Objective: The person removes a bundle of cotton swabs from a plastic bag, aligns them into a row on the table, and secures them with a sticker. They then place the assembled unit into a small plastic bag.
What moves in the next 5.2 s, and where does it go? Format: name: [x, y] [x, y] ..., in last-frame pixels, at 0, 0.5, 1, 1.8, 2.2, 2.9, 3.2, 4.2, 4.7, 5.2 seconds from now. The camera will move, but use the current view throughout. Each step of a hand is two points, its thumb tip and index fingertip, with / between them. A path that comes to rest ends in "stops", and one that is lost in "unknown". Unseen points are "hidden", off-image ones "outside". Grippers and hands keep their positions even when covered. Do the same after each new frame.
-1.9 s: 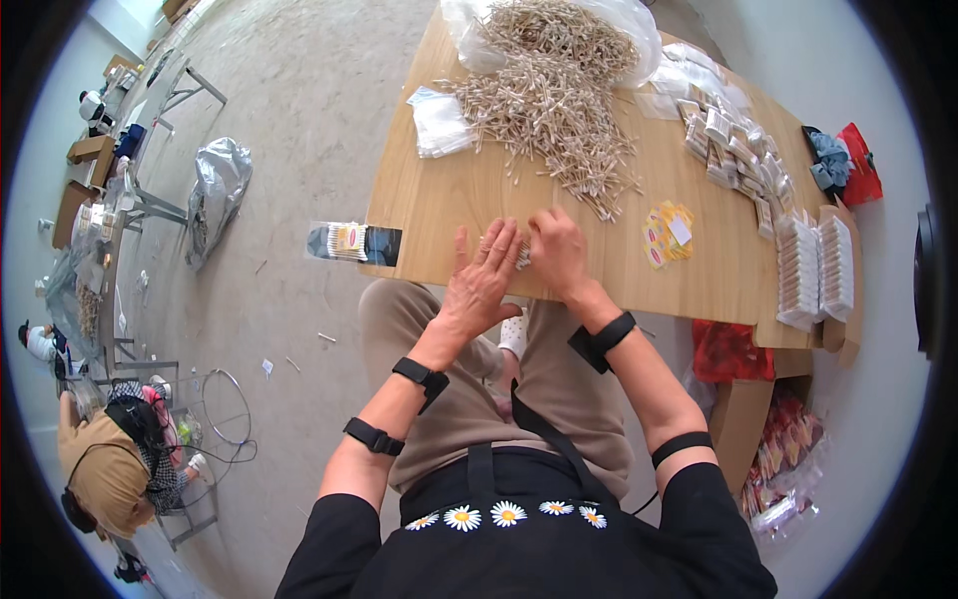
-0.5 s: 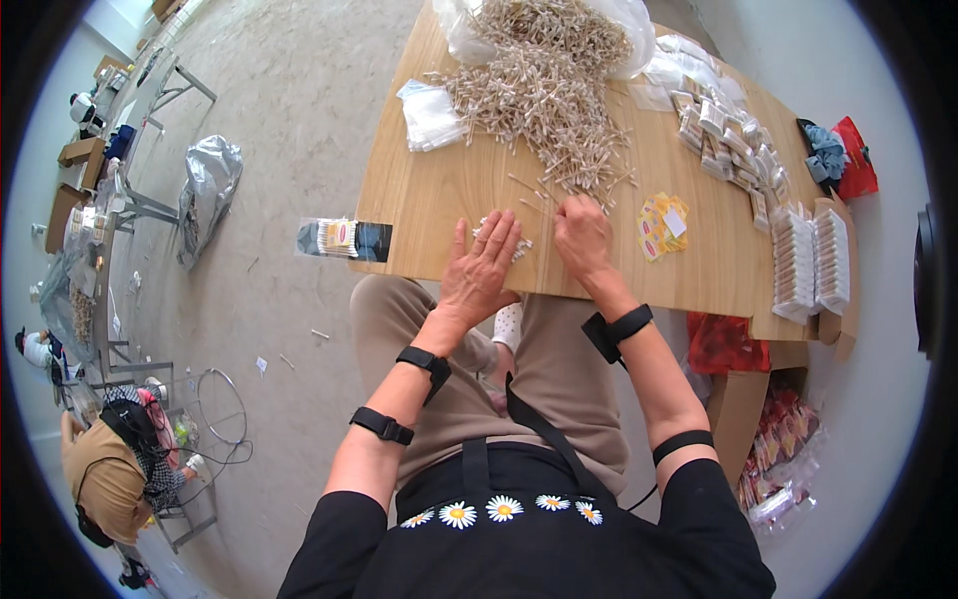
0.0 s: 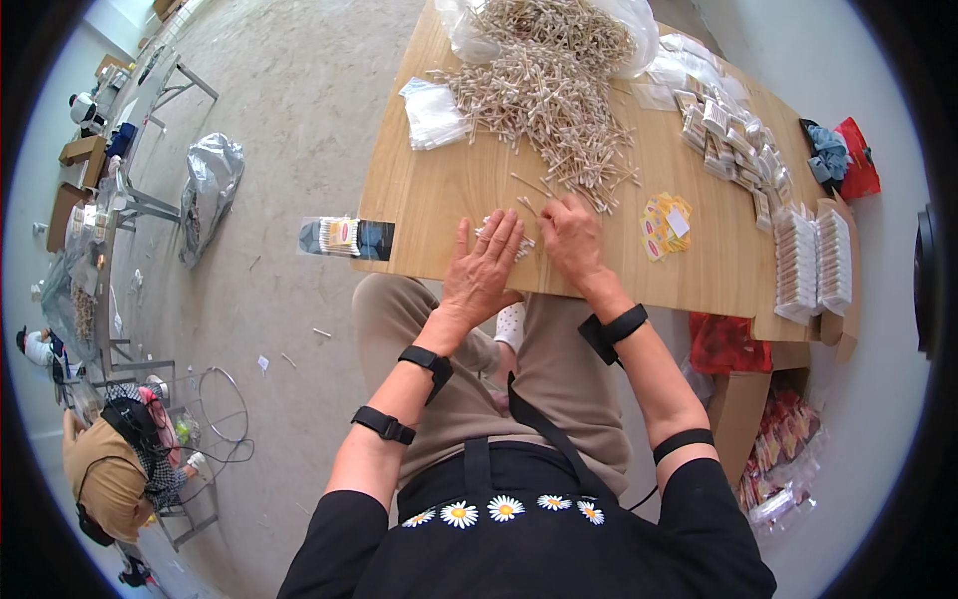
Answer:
single wooden cotton swab: [530, 186] [530, 186] [530, 186] [530, 186] [530, 186] [527, 188] [530, 206] hidden hidden hidden
right hand: [550, 220]/[550, 217] [551, 215]/[552, 213] [551, 218]/[550, 215] [539, 227]/[539, 225] [539, 221]/[538, 217] [545, 198]/[553, 196] [545, 210]/[544, 209] [555, 180]/[555, 195] [546, 218]/[549, 217] [533, 240]/[536, 218]

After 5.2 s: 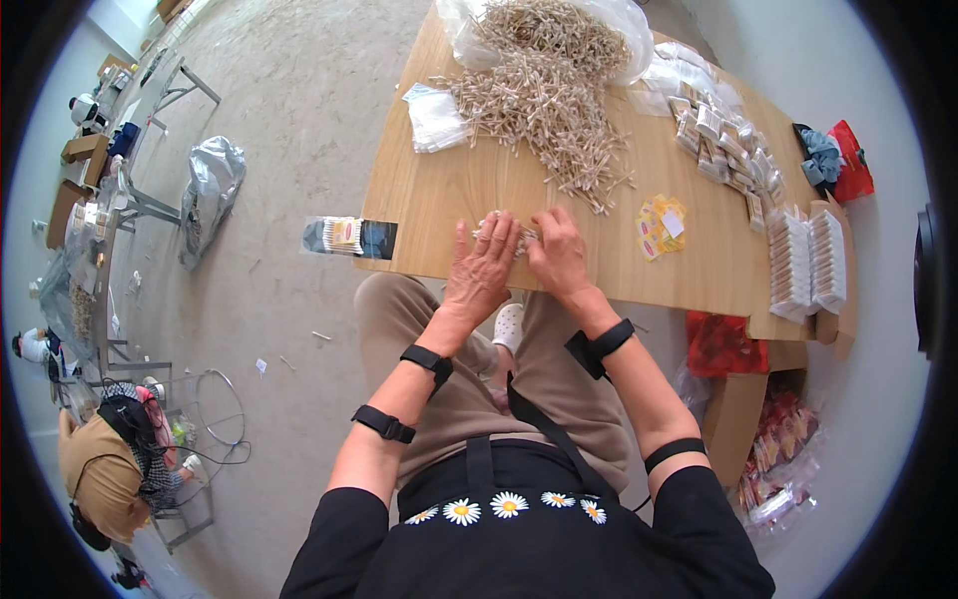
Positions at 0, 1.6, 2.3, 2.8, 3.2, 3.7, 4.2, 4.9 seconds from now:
row of cotton swabs: [506, 237] [465, 238] stops
left hand: [505, 291]/[514, 223] [484, 310]/[481, 261] [616, 486]/[623, 480] [629, 496]/[636, 490] [628, 496]/[635, 491] [626, 485]/[634, 480] [599, 455]/[606, 449] [645, 402]/[645, 388]
right hand: [532, 242]/[535, 220] [595, 381]/[606, 358] [616, 505]/[618, 504] [618, 484]/[631, 469] [616, 488]/[627, 470] [630, 457]/[643, 438] [631, 510]/[639, 498] [706, 412]/[717, 394]

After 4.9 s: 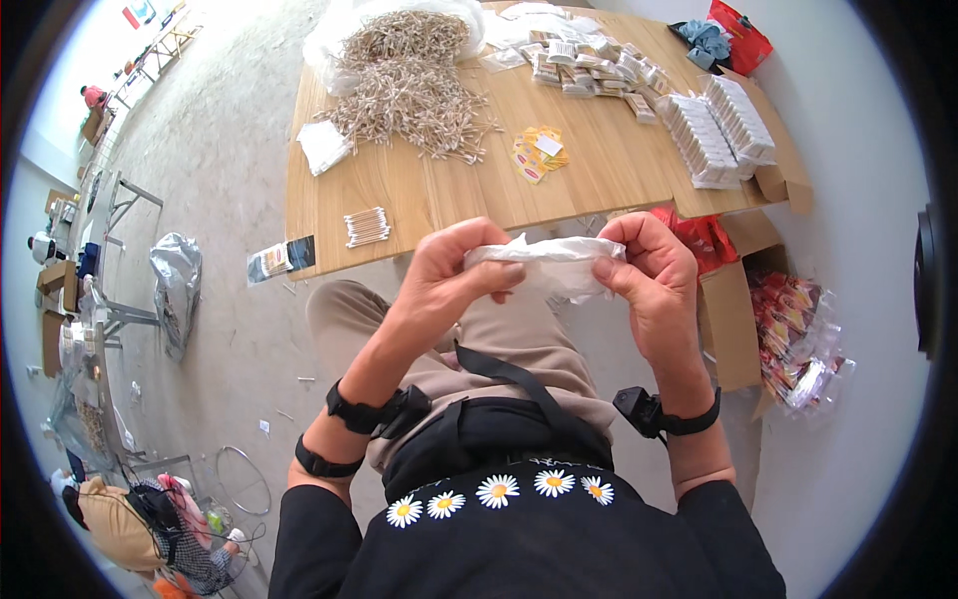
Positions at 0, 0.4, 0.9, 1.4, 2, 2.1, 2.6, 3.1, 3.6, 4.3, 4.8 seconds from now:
white tissue: [545, 264] [599, 323] hidden hidden hidden hidden hidden hidden hidden [522, 252] [769, 505]
left hand: [516, 270]/[517, 261] [444, 322]/[461, 274] [452, 332]/[455, 299] [444, 357]/[441, 325] [380, 370]/[375, 340] [376, 363]/[369, 332] [367, 405]/[357, 384] [332, 414]/[320, 401] [304, 428]/[296, 424] [418, 280]/[407, 211] unknown
right hand: [597, 262]/[602, 240] [659, 357]/[663, 249] unknown

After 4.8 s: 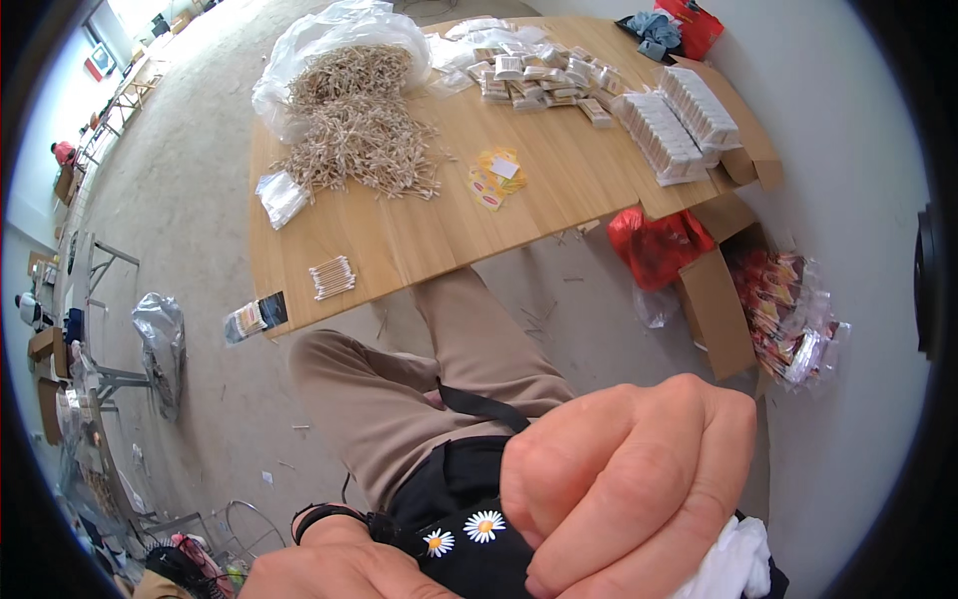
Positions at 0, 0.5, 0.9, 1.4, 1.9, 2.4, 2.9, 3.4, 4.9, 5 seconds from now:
white tissue: [733, 563] [714, 590] [671, 598] outside [648, 358] [622, 460] hidden hidden hidden hidden
right hand: outside/[571, 597] [709, 588]/outside outside outside [640, 351]/[640, 328] [615, 462]/[606, 455] [597, 423]/[609, 409] [606, 417]/[614, 394] [384, 339]/[359, 270] unknown

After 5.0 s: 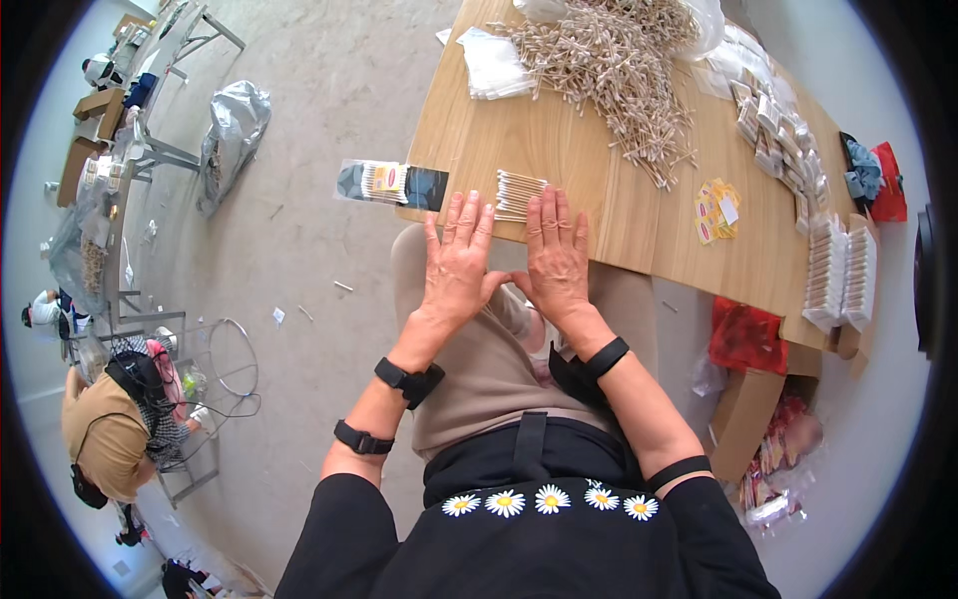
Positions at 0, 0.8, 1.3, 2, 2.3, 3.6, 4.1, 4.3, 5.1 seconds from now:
pair of wooden cotton swabs: hidden hidden hidden hidden hidden hidden [526, 179] [528, 177] [568, 178]
left hand: [505, 277]/[490, 206] [505, 259]/[493, 200] [507, 256]/[496, 200] [507, 251]/[496, 198] [506, 249]/[494, 192] [510, 252]/[496, 181] [506, 176]/[505, 170] [506, 173]/[504, 171] [546, 177]/[548, 173]

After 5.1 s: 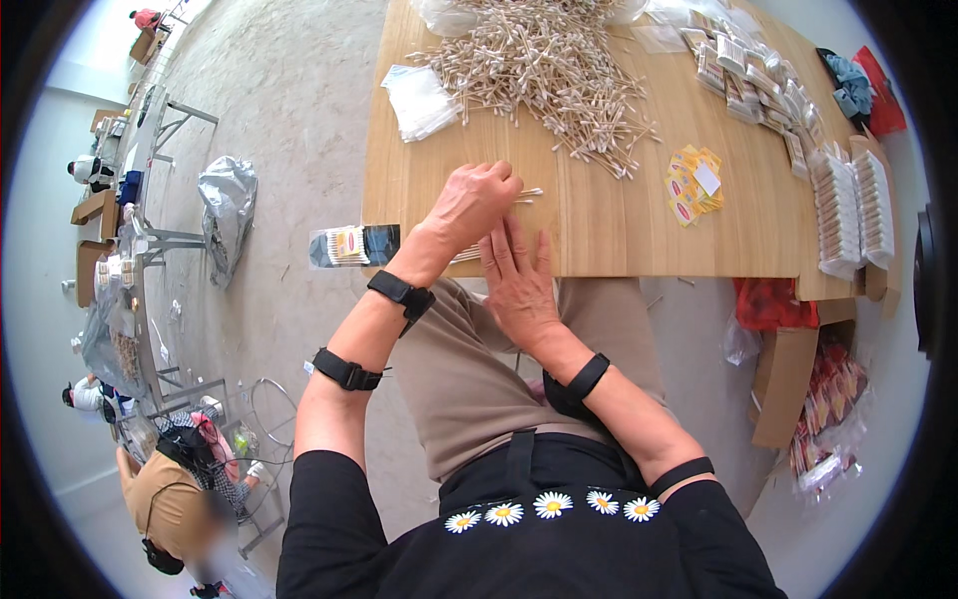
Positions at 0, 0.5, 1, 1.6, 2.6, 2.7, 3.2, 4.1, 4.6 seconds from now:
pair of wooden cotton swabs: [518, 195] [505, 206] [554, 167] stops
left hand: [499, 197]/[499, 194] [486, 204]/[486, 202] [530, 162]/[535, 155] [450, 211]/[460, 193] [486, 252]/[477, 220] [485, 249]/[478, 219] [487, 298]/[444, 224] [490, 288]/[450, 214] [485, 280]/[460, 215]
right hand: [493, 281]/[486, 232] [489, 306]/[485, 228] [487, 306]/[481, 233] [490, 294]/[484, 222] [498, 283]/[511, 206] [495, 282]/[509, 204] [498, 283]/[492, 206] [490, 262]/[476, 210] [494, 269]/[479, 207]

